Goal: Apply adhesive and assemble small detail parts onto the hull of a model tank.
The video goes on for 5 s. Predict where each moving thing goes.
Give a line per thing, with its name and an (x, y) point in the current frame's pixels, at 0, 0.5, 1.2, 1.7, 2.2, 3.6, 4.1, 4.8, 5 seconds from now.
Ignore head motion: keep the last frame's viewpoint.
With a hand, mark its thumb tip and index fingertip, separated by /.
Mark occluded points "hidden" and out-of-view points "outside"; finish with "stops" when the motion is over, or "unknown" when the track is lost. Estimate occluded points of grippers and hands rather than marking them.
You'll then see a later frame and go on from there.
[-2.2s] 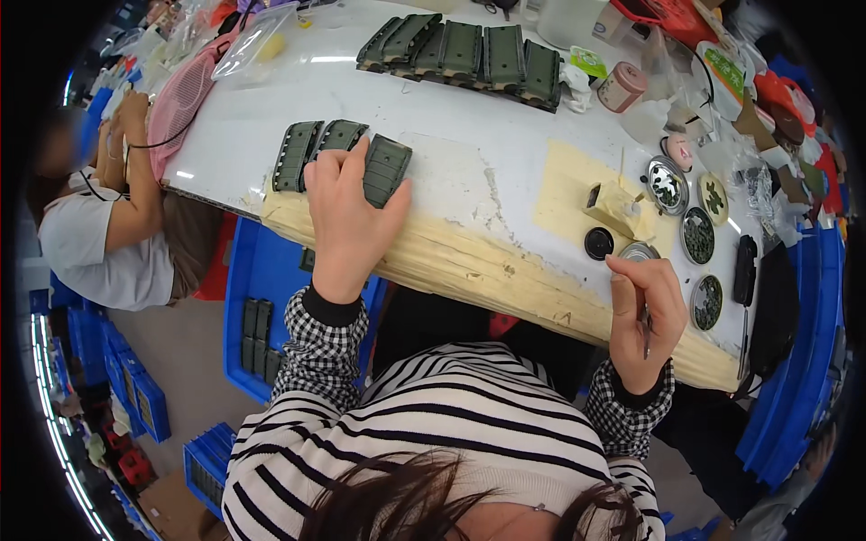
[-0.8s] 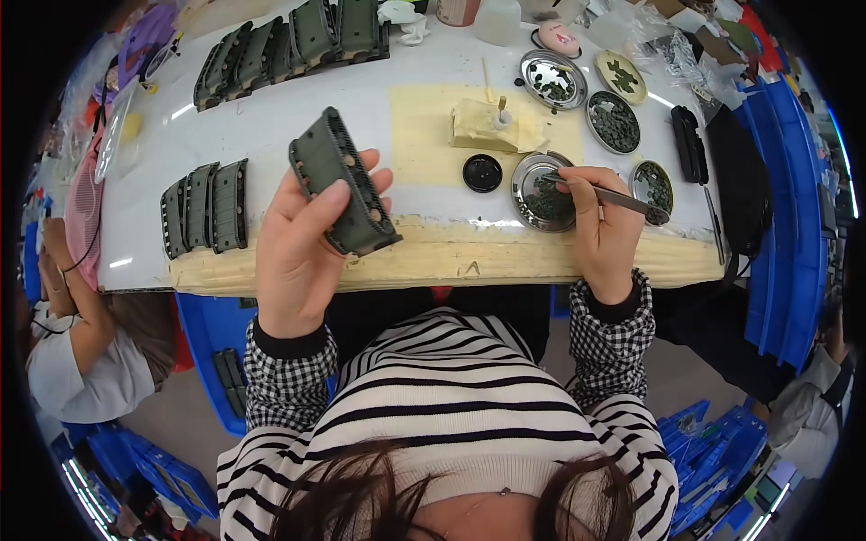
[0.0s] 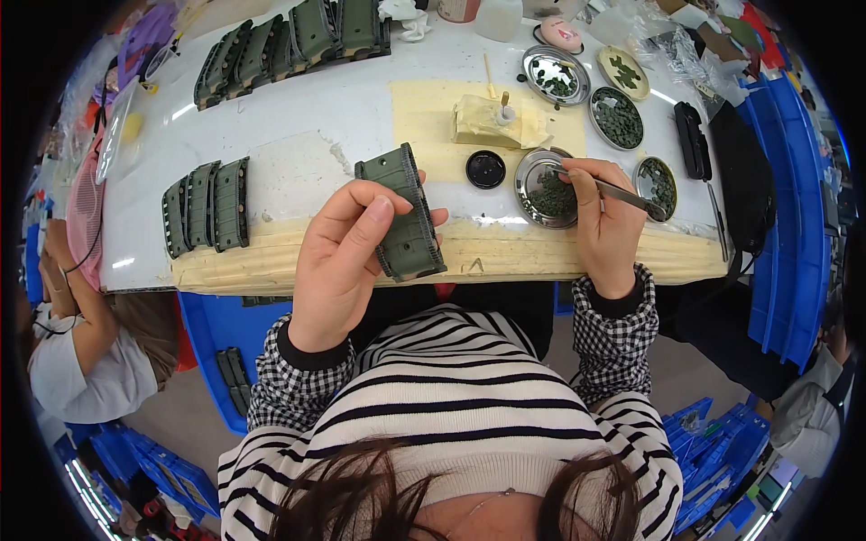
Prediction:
green camouflage model tank hull: (402, 212) (465, 250) (449, 241) (448, 243) (399, 211) (381, 210) stops
metal tweezers: (608, 189) (563, 204) (520, 329) (516, 329) (577, 191) (544, 246) (543, 257) (532, 282) (535, 291)
left hand: (375, 198)/(400, 210) (441, 205)/(463, 246) (428, 202)/(454, 230) (430, 203)/(453, 232) (410, 226)/(408, 164) (383, 198)/(391, 167) (385, 198)/(390, 168) (381, 196)/(389, 171) (382, 203)/(391, 164)
right hand: (572, 171)/(570, 166) (534, 204)/(494, 204) (481, 282)/(466, 258) (468, 292)/(462, 259) (537, 173)/(523, 167) (486, 238)/(468, 225) (480, 242)/(465, 226) (467, 265)/(456, 236) (472, 274)/(458, 244)

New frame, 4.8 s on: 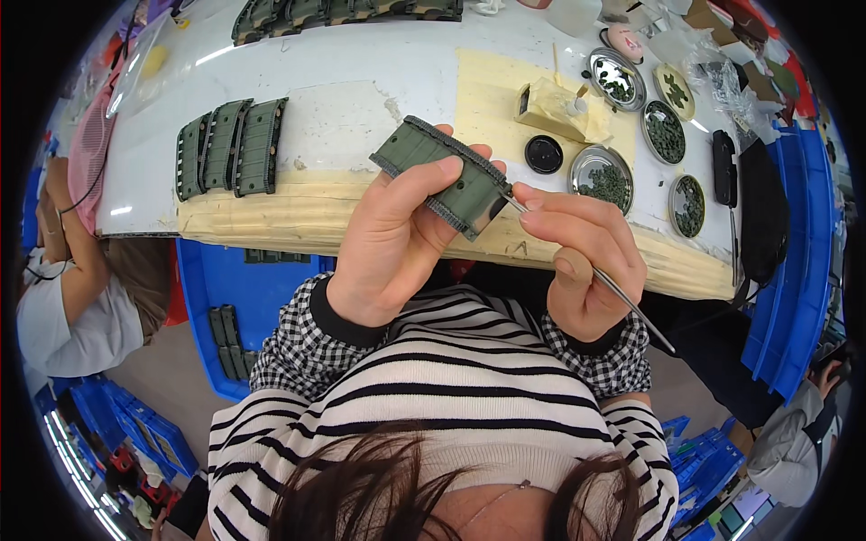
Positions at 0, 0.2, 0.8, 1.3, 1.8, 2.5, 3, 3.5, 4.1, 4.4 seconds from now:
green camouflage model tank hull: (442, 176) (445, 177) (446, 182) (447, 181) (449, 171) (510, 216) (507, 227) (504, 229) (443, 161) (429, 163)
metal tweezers: (594, 273) (597, 282) (597, 291) (598, 285) (649, 208) (641, 209) (576, 320) (566, 322) (617, 181) (631, 193)
left hand: (448, 159)/(451, 136) (447, 166)/(453, 129) (447, 168)/(448, 135) (448, 167)/(449, 135) (459, 168)/(457, 130) (512, 184)/(525, 214) (500, 175)/(505, 213) (497, 183)/(499, 220) (457, 174)/(448, 108) (439, 156)/(421, 115)
right hand: (527, 246)/(526, 214) (531, 256)/(532, 222) (533, 257)/(536, 231) (538, 249)/(538, 221) (624, 179)/(618, 178) (637, 189)/(582, 192) (524, 291)/(533, 240) (521, 291)/(527, 246) (580, 159)/(569, 154) (597, 169)/(579, 163)

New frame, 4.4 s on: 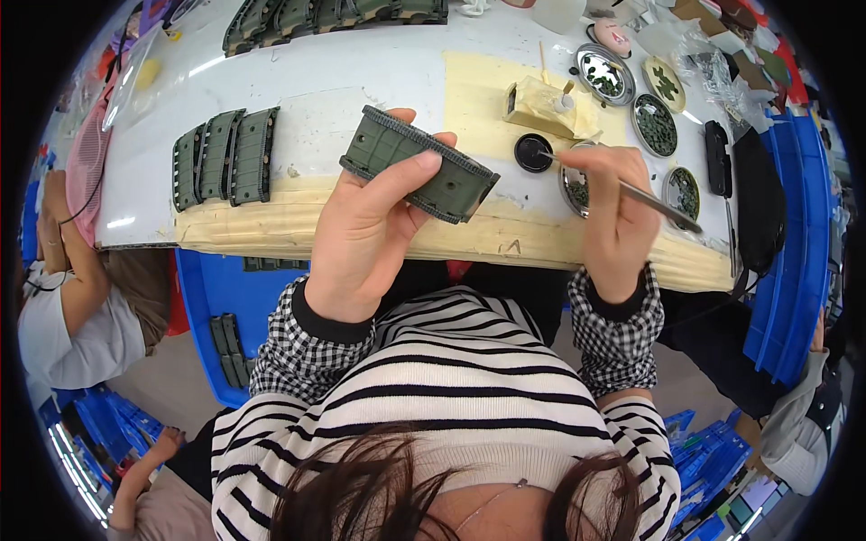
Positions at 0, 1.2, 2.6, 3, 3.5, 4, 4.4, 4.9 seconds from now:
green camouflage model tank hull: (419, 165) (442, 168) (454, 172) (453, 172) (455, 165) (439, 103) (446, 88) (469, 103)
metal tweezers: (622, 187) (582, 279) (565, 301) (565, 303) (586, 297) (655, 303) (639, 305) (637, 309)
left hand: (428, 158)/(410, 118) (443, 149)/(445, 125) (448, 152)/(451, 124) (445, 152)/(451, 124) (447, 143)/(452, 113) (353, 85)/(443, 83) (369, 68)/(453, 78) (380, 79)/(471, 89)
right hand: (587, 164)/(569, 159) (512, 261)/(504, 229) (506, 284)/(508, 248) (506, 284)/(506, 250) (547, 297)/(540, 241) (643, 313)/(614, 247) (582, 316)/(592, 236) (539, 302)/(577, 228)

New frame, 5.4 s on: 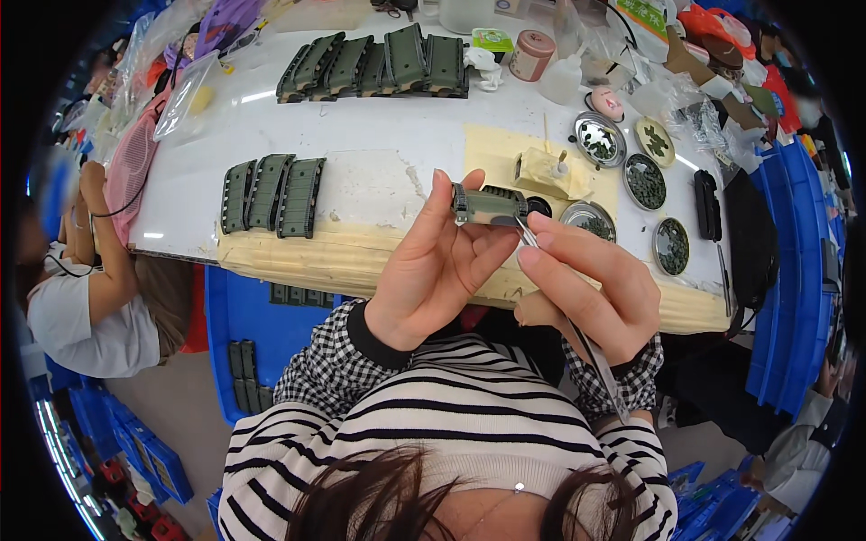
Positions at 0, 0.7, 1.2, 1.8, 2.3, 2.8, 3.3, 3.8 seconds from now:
left hand: (418, 176)/(492, 175) (418, 183)/(489, 183) (415, 182)/(480, 179) (416, 187)/(479, 180) (421, 192)/(470, 171) (441, 203)/(450, 133) (443, 205)/(446, 130) (444, 216)/(429, 144)
right hand: (531, 293)/(527, 253) (524, 296)/(532, 249) (510, 306)/(524, 242) (515, 297)/(522, 245) (519, 295)/(522, 250) (537, 309)/(549, 262) (531, 300)/(547, 257) (535, 286)/(547, 248)

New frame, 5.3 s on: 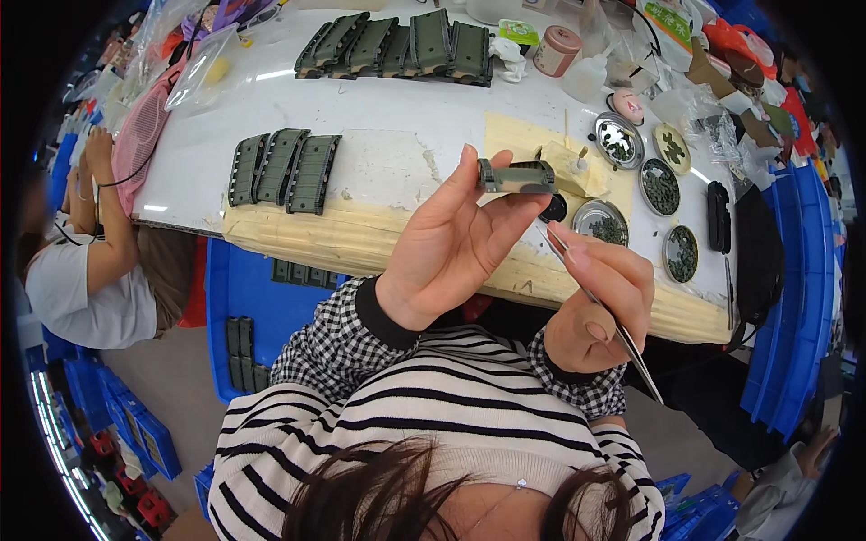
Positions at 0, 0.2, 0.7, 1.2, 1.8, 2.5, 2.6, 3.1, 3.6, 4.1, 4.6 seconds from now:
green camouflage model tank hull: (516, 176) (507, 179) (504, 178) (500, 177) (500, 176) (506, 159) (504, 160) (511, 174) (515, 179) stops
metal tweezers: (609, 316) (594, 329) (588, 325) (587, 319) (588, 318) (623, 286) (621, 286) (597, 302) (576, 306) (571, 303) (567, 307)
left hand: (452, 152)/(516, 156) (458, 152)/(491, 119) (472, 165)/(483, 108) (470, 167)/(478, 105) (469, 164)/(477, 108) (447, 133)/(513, 153) (446, 136)/(514, 153) (453, 148)/(518, 161) (452, 153)/(519, 161) (451, 157)/(518, 161) (446, 157)/(512, 166)
right hand: (556, 318)/(566, 253) (524, 326)/(552, 264) (521, 310)/(549, 258) (534, 296)/(548, 256) (538, 292)/(546, 251) (612, 283)/(598, 214) (609, 279)/(594, 215) (531, 271)/(557, 215) (520, 262)/(526, 209) (512, 261)/(519, 208) (513, 261)/(520, 214)

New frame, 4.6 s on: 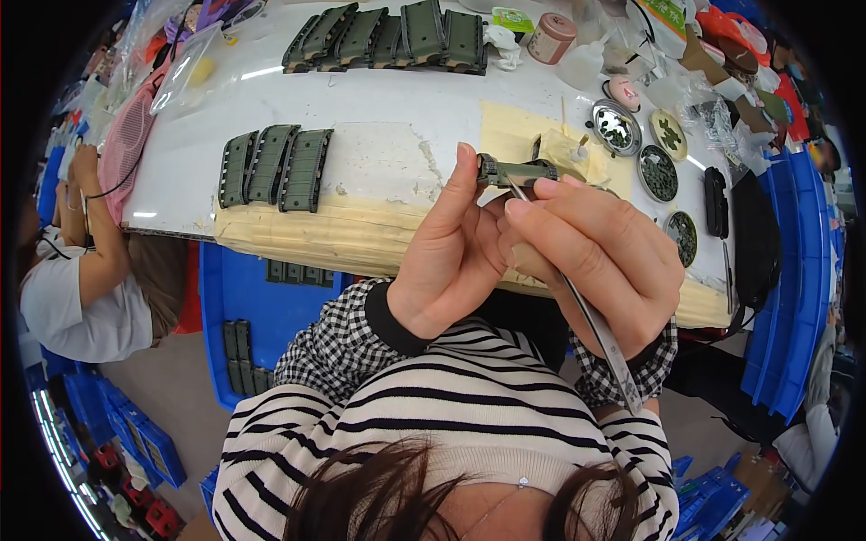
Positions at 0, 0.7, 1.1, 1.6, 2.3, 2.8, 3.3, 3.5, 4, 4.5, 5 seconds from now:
green camouflage model tank hull: (516, 173) (497, 145) (500, 147) (513, 159) (508, 247) (498, 211) (504, 213) (502, 215) (512, 214) (505, 223) (497, 218)
metal tweezers: (580, 300) (672, 222) (643, 211) (624, 213) (689, 255) (680, 192) (668, 186) (672, 179) (647, 247) (599, 260) (607, 253)
left hand: (446, 147)/(516, 155) (444, 123)/(504, 134) (447, 125)/(510, 138) (450, 135)/(522, 144) (507, 267)/(524, 231) (495, 227)/(502, 185) (498, 232)/(505, 188) (497, 231)/(502, 182) (522, 218)/(538, 213) (519, 212)/(527, 222) (503, 225)/(491, 147)
right hand: (523, 254)/(530, 205) (667, 208)/(627, 170) (593, 199)/(594, 167) (549, 183)/(596, 189) (689, 238)/(654, 210) (671, 185)/(675, 176) (671, 185)/(671, 177) (673, 178)/(674, 173) (584, 226)/(584, 207) (540, 236)/(545, 210) (555, 226)/(566, 205)

